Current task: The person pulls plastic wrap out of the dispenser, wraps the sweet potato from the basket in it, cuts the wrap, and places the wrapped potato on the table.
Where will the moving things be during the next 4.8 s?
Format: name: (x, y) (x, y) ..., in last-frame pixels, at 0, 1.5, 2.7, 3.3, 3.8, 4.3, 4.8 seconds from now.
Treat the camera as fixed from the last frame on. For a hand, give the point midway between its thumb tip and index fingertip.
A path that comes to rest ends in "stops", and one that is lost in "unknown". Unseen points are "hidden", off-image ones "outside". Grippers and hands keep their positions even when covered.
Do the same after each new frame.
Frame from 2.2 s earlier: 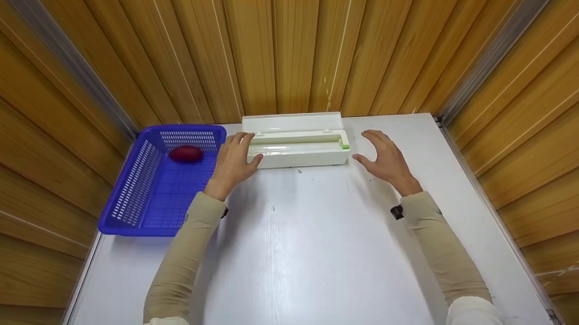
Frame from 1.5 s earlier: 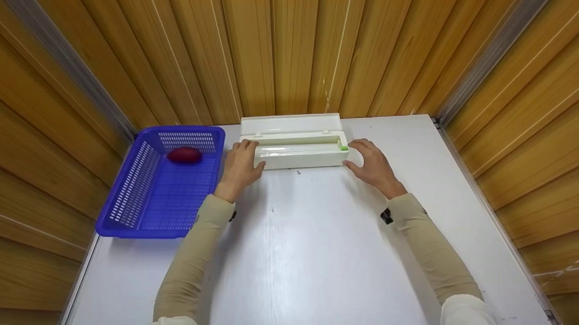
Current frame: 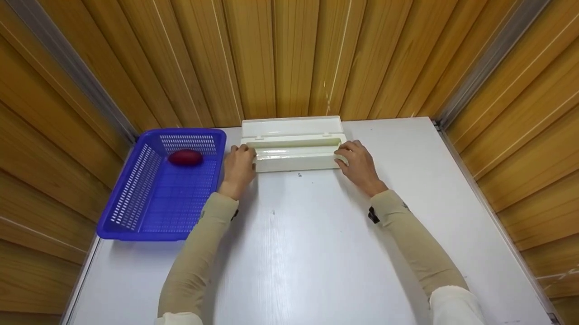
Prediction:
left hand: (258, 163) (253, 157) (252, 149) (251, 148) (252, 146) (251, 143) (250, 141)
right hand: (340, 159) (342, 153) (343, 145) (344, 143) stops

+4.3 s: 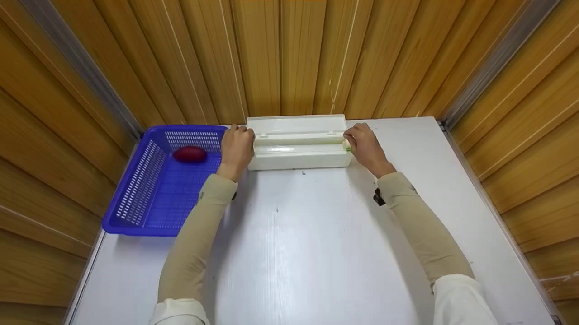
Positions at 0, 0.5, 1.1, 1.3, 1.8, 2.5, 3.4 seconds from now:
left hand: (255, 141) (255, 139) (255, 138) (255, 136) (253, 135) (252, 130) (253, 124)
right hand: (350, 139) (350, 138) (350, 136) (350, 134) (351, 132) (352, 126) (354, 122)

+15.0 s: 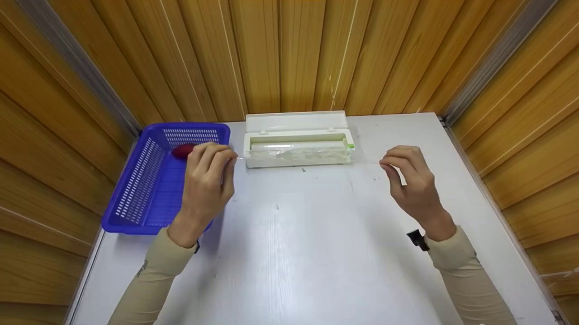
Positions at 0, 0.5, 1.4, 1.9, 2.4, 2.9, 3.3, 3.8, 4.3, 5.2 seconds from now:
clear plastic wrap: (304, 154) (305, 164) (304, 180) (304, 185) (303, 187) (303, 189) (303, 189) (302, 190) stops
left hand: (239, 161) (242, 179) (244, 209) (246, 220) (249, 224) (250, 225) (251, 225) (252, 227) (252, 228) (255, 233)
right hand: (388, 166) (389, 182) (383, 211) (379, 221) (376, 224) (372, 225) (370, 225) (367, 226) (363, 226) (360, 232)

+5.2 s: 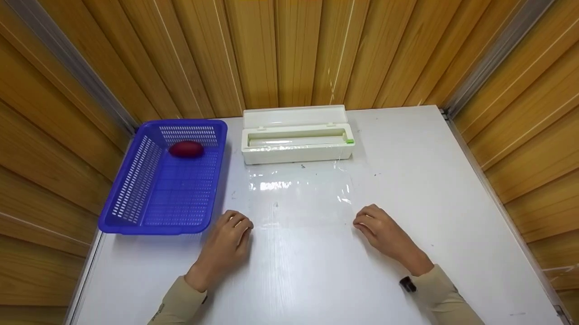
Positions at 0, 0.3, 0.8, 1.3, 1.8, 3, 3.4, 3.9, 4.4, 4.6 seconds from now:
left hand: (254, 232) (255, 235) (255, 237) (254, 239) (253, 239) (252, 227) (244, 203) (234, 183) (228, 168) (227, 164)

